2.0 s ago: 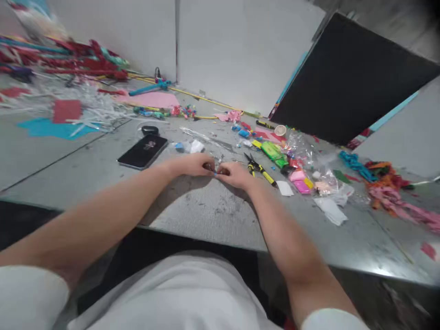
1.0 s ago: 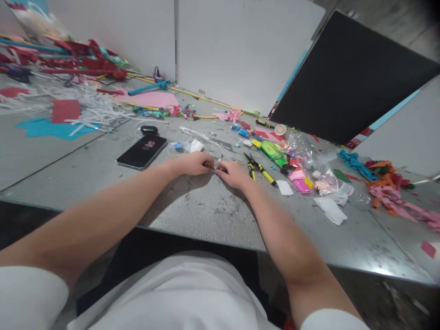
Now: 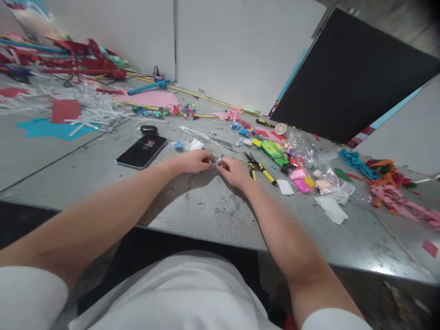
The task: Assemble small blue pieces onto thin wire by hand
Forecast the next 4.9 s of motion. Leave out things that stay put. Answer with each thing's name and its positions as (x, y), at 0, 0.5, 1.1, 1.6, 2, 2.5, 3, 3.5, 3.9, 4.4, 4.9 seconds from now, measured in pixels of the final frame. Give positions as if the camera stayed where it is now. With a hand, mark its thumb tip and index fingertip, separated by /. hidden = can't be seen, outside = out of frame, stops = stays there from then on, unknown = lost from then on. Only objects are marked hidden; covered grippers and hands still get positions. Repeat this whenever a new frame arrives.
left hand: (214, 166)/(213, 166) (213, 167)/(210, 169) (213, 165)/(214, 166) (214, 164)/(210, 166) (212, 163)/(209, 166) (214, 160)/(211, 162) (214, 162)/(213, 164) (213, 160)/(213, 161) (214, 162)/(216, 163) (216, 161)/(216, 161) (216, 162)/(219, 157)
right hand: (215, 167)/(216, 169) (214, 167)/(216, 170) (217, 164)/(217, 164) (222, 161)/(223, 162) (214, 162)/(217, 164) (219, 162)/(224, 166) (216, 164)/(220, 167) (214, 162)/(214, 164) (216, 160)/(219, 163) (214, 164)/(217, 166) (215, 159)/(217, 160)

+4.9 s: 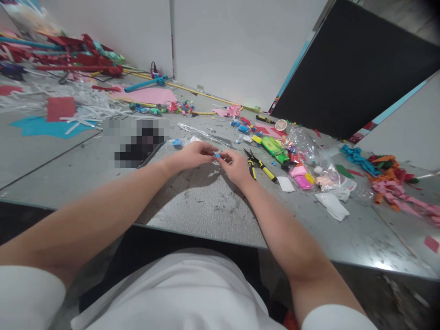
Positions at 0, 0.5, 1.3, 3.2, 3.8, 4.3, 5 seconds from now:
right hand: (214, 156)/(216, 157) (214, 157)/(216, 160) (226, 153)/(228, 154) (214, 159)/(217, 164) (216, 161)/(213, 162) (214, 161)/(216, 165) (213, 162)/(210, 163)

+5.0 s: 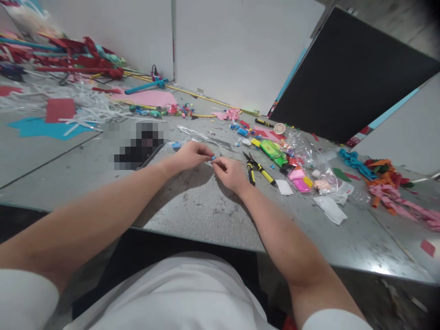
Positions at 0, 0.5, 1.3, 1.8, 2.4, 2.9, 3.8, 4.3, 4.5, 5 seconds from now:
right hand: (213, 165)/(210, 166) (213, 163)/(222, 172) (213, 167)/(215, 172) (212, 165)/(215, 165) (212, 165)/(212, 164) (214, 164)/(215, 165) (214, 165)/(213, 165) (212, 162)/(212, 164) (222, 158)/(221, 161) (216, 159)/(217, 161)

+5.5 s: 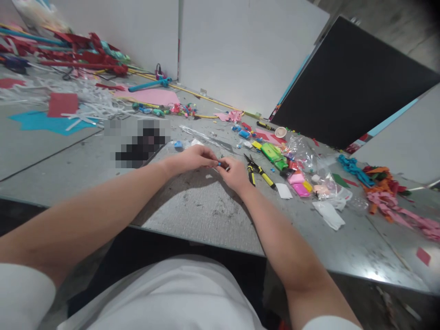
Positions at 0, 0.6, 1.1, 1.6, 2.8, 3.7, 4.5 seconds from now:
right hand: (212, 164)/(214, 165) (226, 156)/(226, 161) (214, 161)/(214, 159) (216, 160)/(216, 166) (217, 158)/(217, 165) stops

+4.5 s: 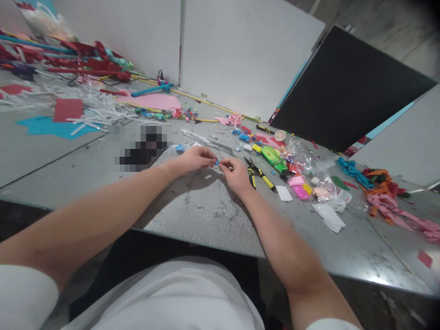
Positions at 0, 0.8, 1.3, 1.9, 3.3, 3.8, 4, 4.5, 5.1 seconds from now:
left hand: (217, 162)/(216, 163) (217, 165)/(216, 165) (216, 167)/(213, 170) (214, 170)/(218, 170) (216, 164)/(212, 166) (215, 166)/(215, 167) (215, 168)/(218, 167) (217, 163)/(215, 166) (217, 162)/(214, 167)
right hand: (219, 164)/(217, 165) (217, 163)/(218, 162) (228, 158)/(228, 159) (217, 165)/(217, 165) (228, 159)/(228, 161) (217, 164)/(216, 164) (217, 163)/(218, 162) (217, 163)/(217, 166) (217, 163)/(218, 160)

